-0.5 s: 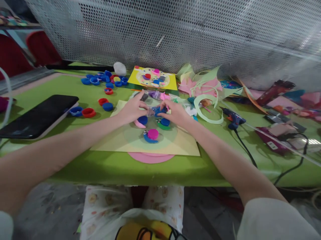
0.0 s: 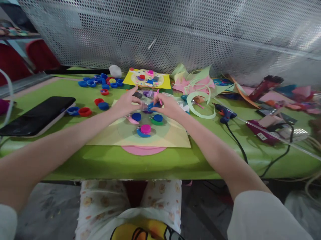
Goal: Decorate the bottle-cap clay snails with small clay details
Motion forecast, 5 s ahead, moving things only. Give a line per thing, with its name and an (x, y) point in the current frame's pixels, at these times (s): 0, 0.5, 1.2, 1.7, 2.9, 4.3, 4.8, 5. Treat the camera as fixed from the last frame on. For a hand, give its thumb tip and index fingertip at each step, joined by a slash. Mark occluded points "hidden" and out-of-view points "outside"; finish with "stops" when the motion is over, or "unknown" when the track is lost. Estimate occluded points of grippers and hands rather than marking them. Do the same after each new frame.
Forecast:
right hand: (150, 105)/(150, 102) (151, 106)/(152, 104) (150, 110)/(153, 106) (149, 113)/(151, 109) (150, 114)/(150, 112) (151, 110)/(150, 107) stops

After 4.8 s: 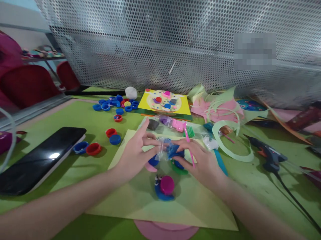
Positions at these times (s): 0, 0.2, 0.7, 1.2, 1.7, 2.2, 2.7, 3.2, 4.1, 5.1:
small plastic bag of blue clay: (170, 150) (170, 151) (171, 150) (178, 143) (186, 141) (187, 143) (190, 141) (191, 140) (192, 137) (192, 137)
thin pink sculpting tool: (190, 147) (189, 146) (189, 146) (195, 138) (199, 135) (196, 134) (200, 137) (200, 142) (200, 150) (202, 152)
left hand: (163, 146)/(151, 119) (163, 146)/(148, 120) (163, 144)/(150, 122) (157, 137)/(146, 124) (152, 129)/(141, 120) (155, 128)/(141, 114) (159, 137)/(147, 116) (159, 139)/(149, 120) (162, 146)/(152, 123) (166, 146)/(159, 130)
right hand: (176, 155)/(177, 155) (176, 155)/(177, 155) (177, 155)/(177, 154) (182, 147)/(183, 143) (188, 141)/(187, 140) (188, 144)/(186, 141) (193, 139)/(186, 139) (195, 144)/(182, 141) (200, 151)/(187, 146) (209, 146)/(197, 155)

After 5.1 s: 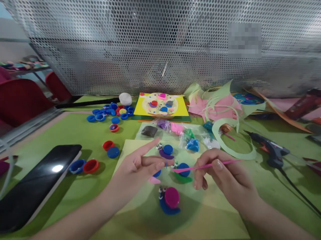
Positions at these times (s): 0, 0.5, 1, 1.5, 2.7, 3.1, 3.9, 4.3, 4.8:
thin pink sculpting tool: (206, 166) (206, 166) (206, 166) (208, 166) (208, 166) (210, 168) (198, 168) (203, 165) (204, 164)
left hand: (167, 159)/(158, 139) (169, 166)/(157, 142) (165, 159)/(158, 141) (170, 169)/(156, 142) (171, 169)/(154, 142) (166, 157)/(157, 141) (156, 175)/(172, 145) (159, 186)/(179, 155) (158, 183)/(175, 150)
right hand: (212, 159)/(201, 169) (212, 160)/(199, 169) (212, 160)/(199, 169) (212, 160)/(201, 170) (211, 161)/(200, 168) (211, 166)/(201, 172) (190, 167)/(188, 176) (194, 163)/(190, 172) (196, 163)/(191, 169)

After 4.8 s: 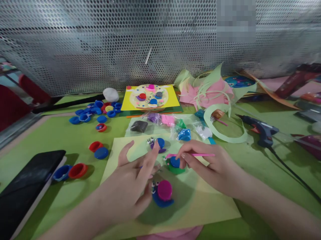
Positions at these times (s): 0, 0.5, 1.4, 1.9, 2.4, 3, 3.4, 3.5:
thin pink sculpting tool: (192, 155) (191, 155) (200, 153) (216, 140) (208, 139) (197, 146) (193, 151) (194, 150)
left hand: (148, 180)/(161, 145) (150, 181)/(165, 147) (150, 166)/(175, 152) (158, 169)/(171, 141) (144, 146)/(147, 133) (151, 159)/(143, 133) (138, 144)/(142, 134) (139, 146)/(142, 135)
right hand: (183, 155)/(179, 162) (182, 155)/(179, 163) (184, 154)/(182, 162) (204, 137)/(200, 148) (198, 136)/(195, 146) (188, 143)/(186, 155) (188, 146)/(183, 156) (188, 146)/(183, 156)

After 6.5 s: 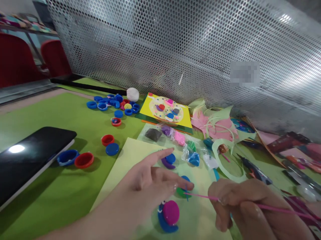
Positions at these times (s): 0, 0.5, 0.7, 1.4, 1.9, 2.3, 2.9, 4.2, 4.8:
thin pink sculpting tool: hidden hidden hidden (238, 202) (231, 191) (229, 182) (220, 187) (232, 189) (235, 190)
left hand: (183, 177)/(169, 150) (185, 184)/(168, 152) (180, 174)/(167, 149) (146, 152)/(149, 137) (143, 148)/(148, 129) (162, 154)/(159, 133) (183, 184)/(168, 147) (182, 178)/(169, 148) (182, 175)/(170, 147)

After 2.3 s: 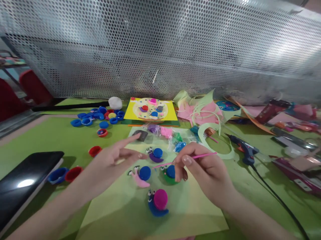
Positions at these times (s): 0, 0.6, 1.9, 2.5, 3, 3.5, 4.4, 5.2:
thin pink sculpting tool: (186, 160) (178, 166) (187, 165) (187, 165) (186, 166) (189, 166) (186, 166) (193, 168)
left hand: (139, 152)/(137, 134) (155, 172)/(148, 144) (153, 167)/(147, 144) (151, 164)/(147, 144) (155, 177)/(152, 153) (152, 173)/(147, 145) (153, 180)/(151, 152) (156, 187)/(147, 155)
right hand: (181, 155)/(178, 168) (174, 161)/(171, 173) (180, 159)/(177, 171) (182, 160)/(179, 171) (183, 160)/(179, 172) (187, 161)/(182, 173) (181, 159)/(178, 173) (185, 167)/(182, 177)

